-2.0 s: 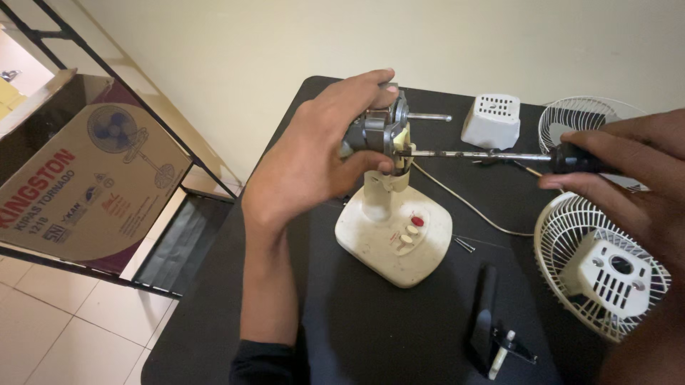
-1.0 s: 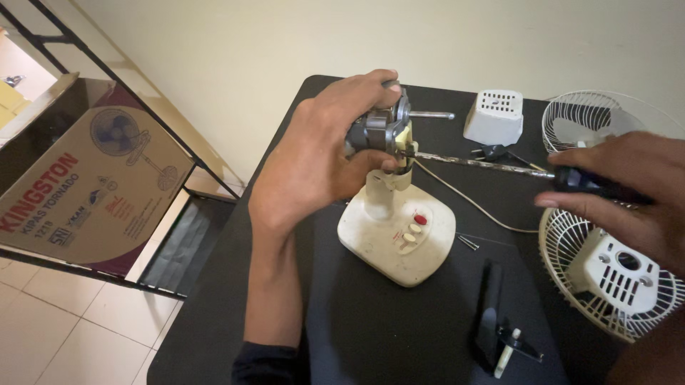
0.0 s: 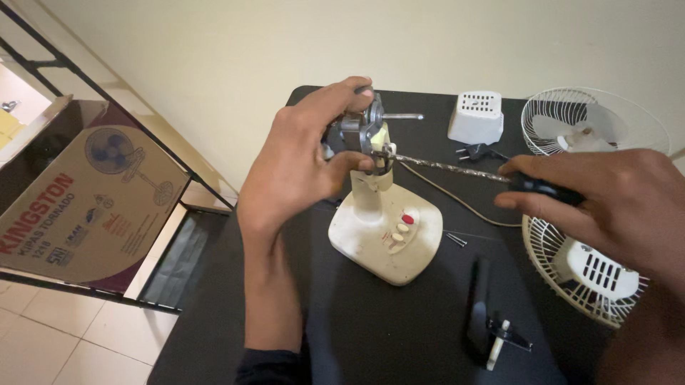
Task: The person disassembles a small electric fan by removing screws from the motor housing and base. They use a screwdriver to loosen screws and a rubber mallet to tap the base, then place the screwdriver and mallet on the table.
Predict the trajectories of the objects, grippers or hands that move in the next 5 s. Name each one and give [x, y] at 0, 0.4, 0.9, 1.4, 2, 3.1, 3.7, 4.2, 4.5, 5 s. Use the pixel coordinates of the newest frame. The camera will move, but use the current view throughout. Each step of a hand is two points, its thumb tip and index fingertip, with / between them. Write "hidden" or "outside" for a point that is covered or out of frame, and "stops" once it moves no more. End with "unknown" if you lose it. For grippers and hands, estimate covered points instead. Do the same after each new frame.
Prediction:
red and black screwdriver: [501, 179] [514, 178] [528, 149] [522, 146] [522, 145] [542, 164] stops
left hand: [374, 164]/[368, 81] [381, 165]/[364, 68] [388, 164]/[367, 69] [382, 157]/[371, 62] [385, 160]/[373, 63] [384, 166]/[370, 67] [376, 172]/[361, 70] [378, 169]/[369, 90] [376, 168]/[364, 97] [375, 159]/[368, 101]
right hand: [503, 212]/[516, 176] [535, 204]/[518, 149] [606, 115]/[562, 130] [584, 145]/[586, 140] [568, 180]/[580, 124] [595, 190]/[587, 154] [600, 169]/[597, 146] [649, 143]/[586, 111] [619, 157]/[626, 91] [614, 160]/[588, 134]

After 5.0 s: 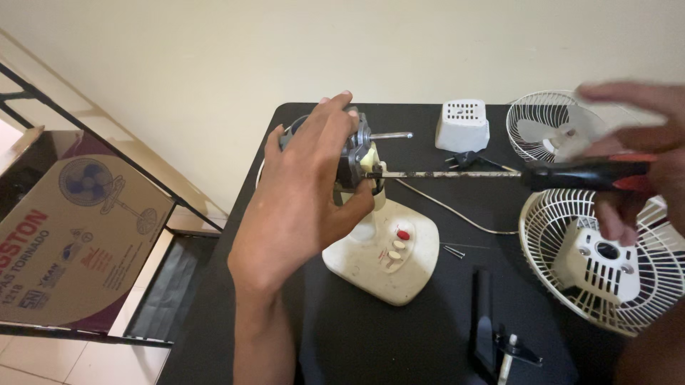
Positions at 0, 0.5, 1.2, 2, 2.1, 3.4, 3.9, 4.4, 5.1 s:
red and black screwdriver: [524, 174] [529, 172] [526, 165] [517, 165] [517, 164] [523, 153] [525, 160] stops
left hand: [359, 181]/[348, 125] [362, 184]/[349, 125] [365, 185]/[349, 120] [364, 186]/[365, 163] stops
right hand: [590, 170]/[564, 145] [569, 193]/[565, 144] [597, 169]/[585, 134] [591, 152]/[561, 128] [582, 162]/[569, 127] [572, 161]/[575, 124] [605, 144]/[573, 147] [580, 156]/[559, 137] [585, 160]/[573, 156]

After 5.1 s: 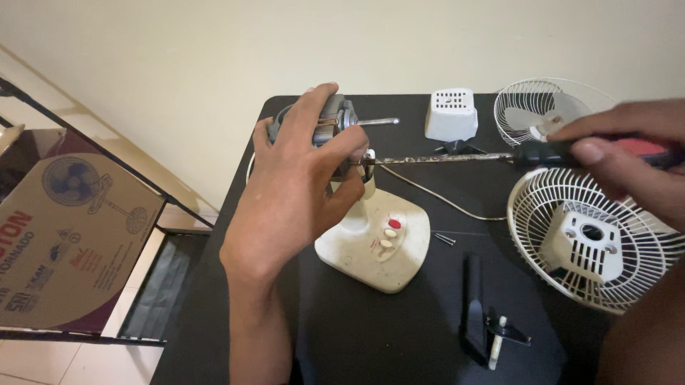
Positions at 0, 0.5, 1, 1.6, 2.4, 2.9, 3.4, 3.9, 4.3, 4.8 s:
right hand: [572, 151]/[561, 147] [567, 132]/[547, 156] [581, 150]/[552, 127] [556, 175]/[543, 129] [568, 146]/[537, 122] [549, 190]/[544, 141] [567, 168]/[590, 75] [567, 161]/[595, 102] [564, 161]/[566, 114] [579, 148]/[559, 118]

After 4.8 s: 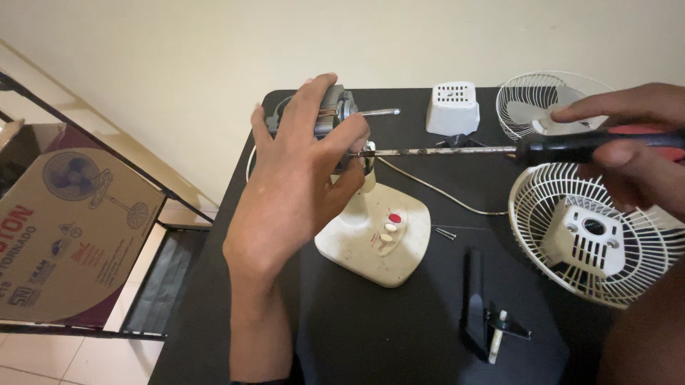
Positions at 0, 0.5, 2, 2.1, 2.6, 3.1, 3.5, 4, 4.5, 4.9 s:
left hand: [354, 162]/[354, 140] [347, 159]/[350, 154] [354, 162]/[357, 144] [354, 160]/[354, 147] [357, 162]/[357, 145] [355, 164]/[359, 147] [356, 161]/[358, 144] [354, 161]/[353, 150] stops
right hand: [581, 144]/[561, 115] [575, 163]/[581, 111] [592, 150]/[552, 130] [571, 161]/[556, 129] [580, 143]/[552, 134] [597, 133]/[556, 125] [573, 176]/[576, 117] [576, 168]/[581, 107] [606, 152]/[553, 139] [571, 186]/[561, 146]

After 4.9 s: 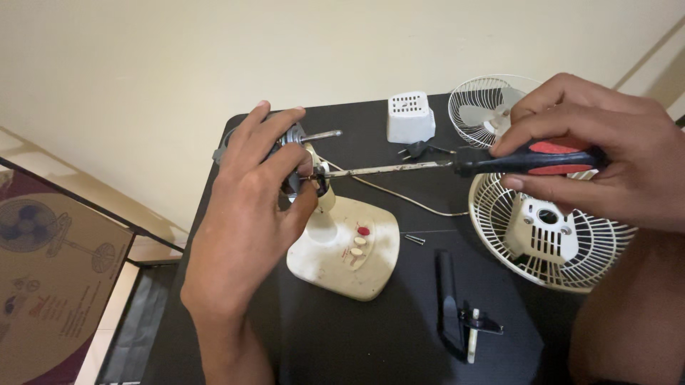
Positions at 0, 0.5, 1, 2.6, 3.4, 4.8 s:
red and black screwdriver: [458, 163] [460, 158] [469, 161] [587, 115] [482, 213] [477, 212]
left hand: [310, 191]/[300, 174] [309, 187]/[299, 174] [312, 183]/[302, 184] [385, 216]/[382, 211] [426, 247]/[433, 248] [420, 237]/[427, 237]
right hand: [514, 184]/[500, 148] [509, 171]/[499, 137] [543, 159]/[504, 138] [611, 91]/[607, 78] [440, 178]/[435, 145] [459, 198]/[441, 155]

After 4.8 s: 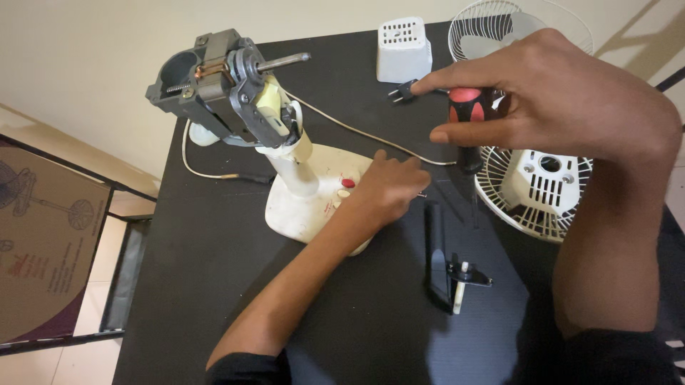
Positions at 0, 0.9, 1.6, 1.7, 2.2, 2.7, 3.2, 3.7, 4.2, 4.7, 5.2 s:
left hand: [410, 190]/[417, 189] [430, 197]/[421, 188] [412, 195]/[428, 177] [410, 196]/[429, 176] [413, 191]/[432, 181] [414, 191]/[428, 191] [420, 188]/[424, 188] [422, 187]/[418, 190] [423, 188]/[420, 193] [419, 189]/[429, 189] [403, 195]/[408, 178]

